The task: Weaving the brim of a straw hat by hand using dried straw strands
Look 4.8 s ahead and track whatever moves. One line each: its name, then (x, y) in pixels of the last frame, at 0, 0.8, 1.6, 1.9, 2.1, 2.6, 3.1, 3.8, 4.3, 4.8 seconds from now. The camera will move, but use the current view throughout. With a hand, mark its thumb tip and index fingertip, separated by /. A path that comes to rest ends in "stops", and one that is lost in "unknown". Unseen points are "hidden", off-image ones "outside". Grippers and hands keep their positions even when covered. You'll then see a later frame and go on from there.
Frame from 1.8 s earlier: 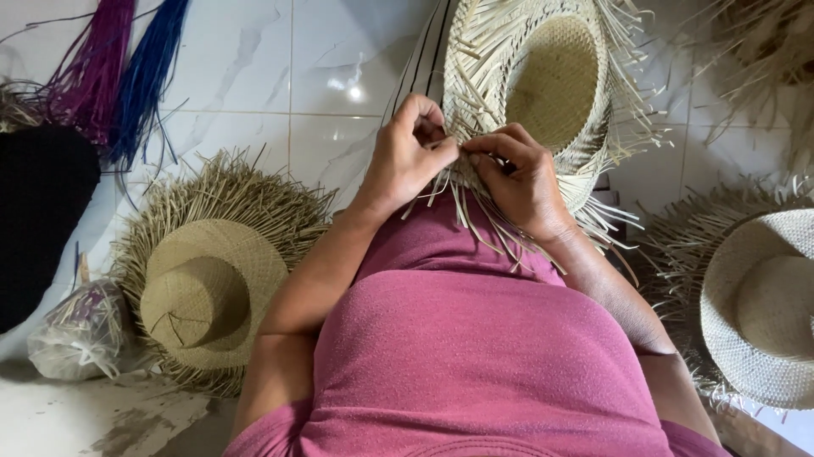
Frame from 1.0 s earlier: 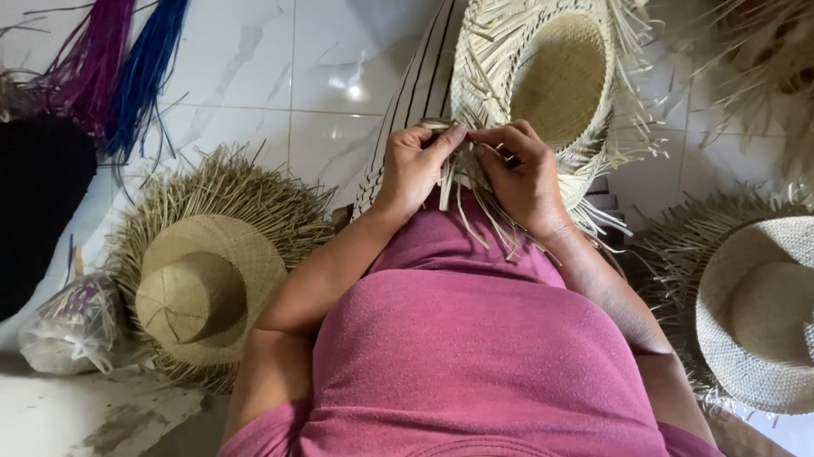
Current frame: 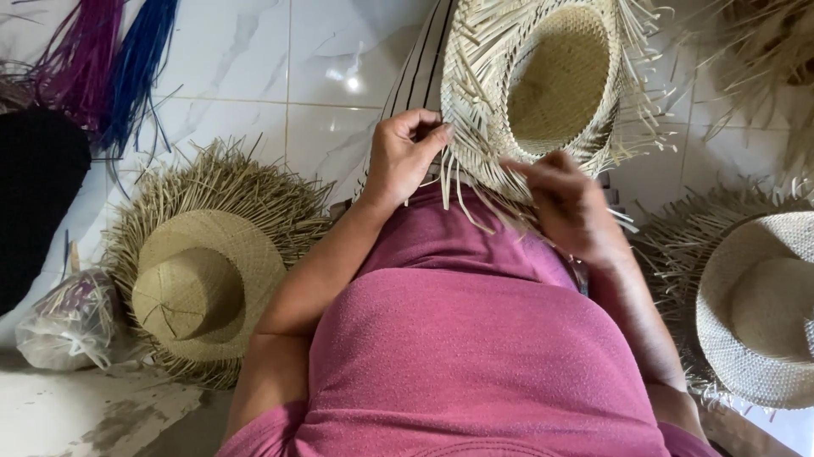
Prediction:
unfinished woven straw hat: (542, 84) (554, 77) (566, 79) (564, 78) (565, 77) (566, 77) (567, 79) (570, 77) (568, 73) (569, 80)
left hand: (453, 129)/(451, 128) (466, 144)/(466, 132) (464, 152)/(462, 146) (465, 150)/(462, 147) (464, 151)/(463, 148) (466, 151)/(464, 150) (467, 151)/(466, 153) (468, 150)/(467, 153) (470, 149)/(466, 150) (467, 152)/(470, 129)
right hand: (535, 189)/(507, 173) (489, 170)/(474, 155) (491, 173)/(478, 161) (491, 173)/(478, 160) (491, 172)/(477, 159) (492, 173)/(478, 161) (494, 173)/(480, 161) (494, 173)/(482, 159) (494, 170)/(482, 158) (505, 168)/(493, 154)

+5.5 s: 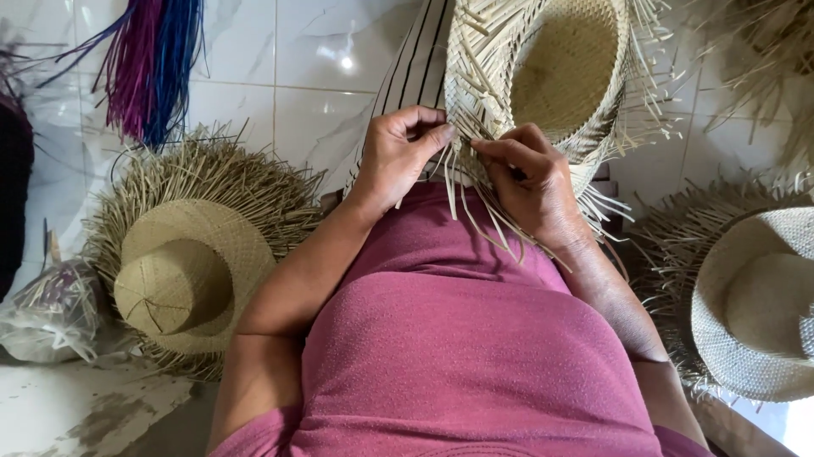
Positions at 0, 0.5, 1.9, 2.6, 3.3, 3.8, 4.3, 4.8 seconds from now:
left hand: (455, 129)/(453, 121) (462, 131)/(457, 124) (409, 150)/(433, 120) (449, 142)/(465, 141) (438, 140)/(459, 128) (454, 153)/(474, 142) (450, 143)/(454, 133) (457, 129)/(456, 127)

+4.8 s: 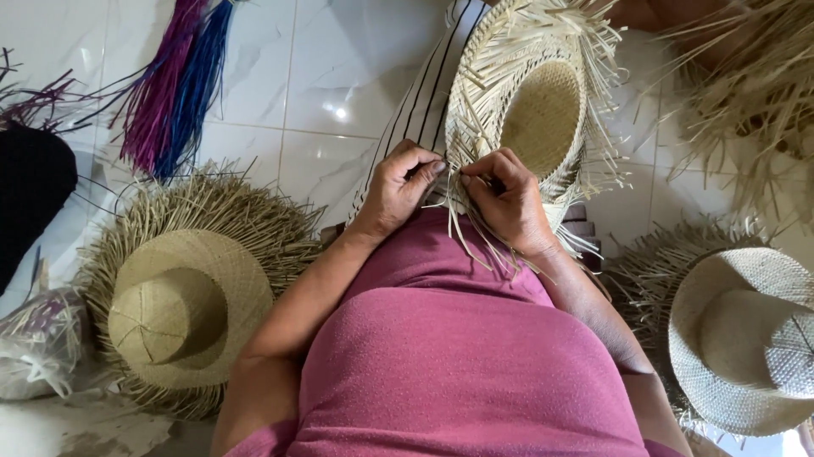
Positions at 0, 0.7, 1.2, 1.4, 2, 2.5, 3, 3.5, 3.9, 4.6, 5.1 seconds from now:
left hand: (444, 164)/(443, 163) (450, 167)/(443, 160) (434, 162)/(430, 139) (432, 143)/(434, 159) (446, 131)/(447, 139) (431, 147)/(400, 153) (441, 147)/(438, 131) (444, 143)/(444, 131) (445, 143)/(442, 138) (429, 156)/(445, 153) (431, 153)/(445, 144)
right hand: (465, 182)/(463, 173) (463, 182)/(464, 173) (464, 181)/(457, 167) (464, 172)/(457, 156) (483, 184)/(456, 158) (493, 204)/(474, 182) (466, 178)/(456, 162) (462, 175)/(452, 158) (464, 171)/(458, 160) (469, 173)/(460, 166) (462, 170)/(460, 161)

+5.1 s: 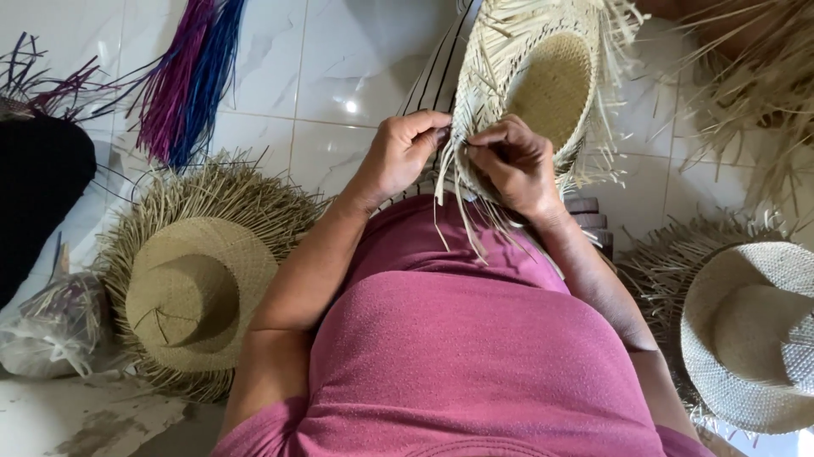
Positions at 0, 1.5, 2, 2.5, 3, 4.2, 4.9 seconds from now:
left hand: (441, 135)/(456, 126) (451, 162)/(454, 158) (448, 137)/(446, 132) (452, 133)/(445, 129) (430, 124)/(417, 110) (450, 144)/(448, 140) (442, 122)/(434, 133)
right hand: (472, 154)/(470, 144) (473, 153)/(472, 144) (469, 151)/(470, 143) (470, 153)/(470, 144) (469, 156)/(462, 142) (496, 194)/(470, 163) (492, 184)/(468, 159)

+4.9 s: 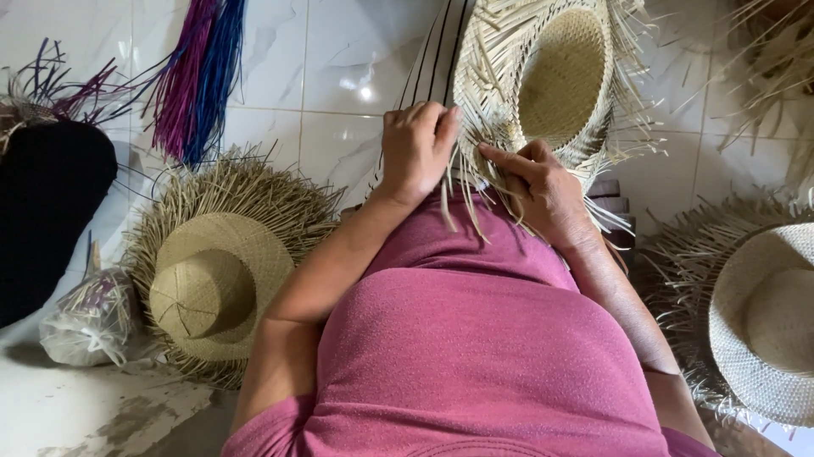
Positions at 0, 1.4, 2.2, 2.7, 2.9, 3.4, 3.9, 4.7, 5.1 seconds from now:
left hand: (456, 112)/(449, 123) (468, 128)/(464, 123) (456, 141)/(465, 123) (447, 135)/(460, 131) (459, 139)/(467, 138) (457, 137)/(455, 137) (458, 137)/(457, 129) (459, 137)/(454, 130) (461, 136)/(448, 126)
right hand: (511, 175)/(485, 149) (492, 157)/(483, 144) (484, 152)/(479, 147) (483, 152)/(483, 145) (483, 151)/(482, 144) (480, 153)/(480, 146) stops

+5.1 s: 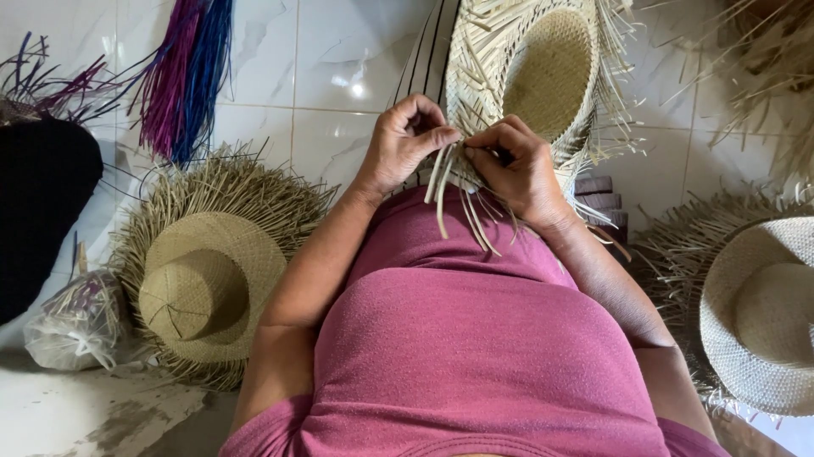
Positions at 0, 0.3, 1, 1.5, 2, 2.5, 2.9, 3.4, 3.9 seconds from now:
unfinished woven straw hat: (534, 81) (537, 79) (536, 75) (537, 79) (542, 84) (546, 87) (546, 82) (547, 72) (554, 72)
small metal clipper: hidden (508, 156) hidden hidden hidden (535, 168) (525, 159) (525, 156) (539, 154)
left hand: (456, 133)/(443, 123) (448, 135)/(444, 114) (464, 130)/(463, 143) (464, 136)/(460, 135) (464, 156)/(464, 128) (468, 163)/(473, 134) (476, 140)/(474, 135) (488, 155)/(476, 135) (488, 122)/(482, 125)
right hand: (472, 155)/(471, 146) (478, 152)/(469, 138) (496, 164)/(470, 137) (507, 178)/(484, 155) (499, 181)/(484, 164) (512, 184)/(511, 157) (504, 174)/(504, 150) (503, 171)/(505, 150) (510, 162)/(511, 145)

